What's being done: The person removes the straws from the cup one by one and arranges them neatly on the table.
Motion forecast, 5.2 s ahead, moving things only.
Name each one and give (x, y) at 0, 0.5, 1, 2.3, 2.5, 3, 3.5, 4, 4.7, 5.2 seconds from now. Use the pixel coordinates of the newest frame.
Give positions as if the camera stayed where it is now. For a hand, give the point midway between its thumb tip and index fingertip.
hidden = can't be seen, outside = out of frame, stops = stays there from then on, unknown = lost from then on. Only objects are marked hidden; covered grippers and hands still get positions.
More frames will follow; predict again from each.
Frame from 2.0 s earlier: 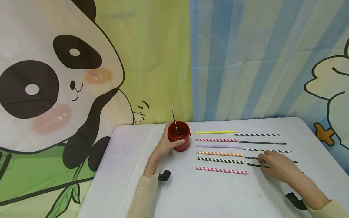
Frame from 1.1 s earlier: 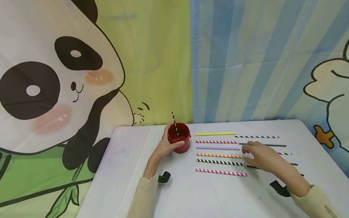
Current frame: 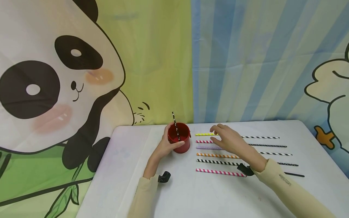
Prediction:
black straw with white pattern: (176, 127) (176, 127) (176, 127) (176, 127) (176, 126) (176, 126) (178, 126) (180, 124) (183, 121) (188, 117)
right hand: (210, 137) (199, 129) (190, 126) (174, 123) (174, 123) (174, 123) (175, 122) (178, 119) (182, 116) (188, 113)

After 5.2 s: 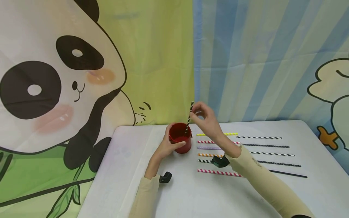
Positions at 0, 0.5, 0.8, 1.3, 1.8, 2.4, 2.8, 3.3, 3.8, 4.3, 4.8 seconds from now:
black straw with white pattern: (189, 117) (197, 120) (200, 129) (214, 143) (220, 153) (237, 159) (250, 162) (267, 168) (280, 177) (282, 180) (282, 182)
right hand: (190, 113) (198, 116) (199, 126) (203, 140) (207, 151) (223, 158) (236, 161) (252, 167) (262, 174) (265, 179) (266, 180)

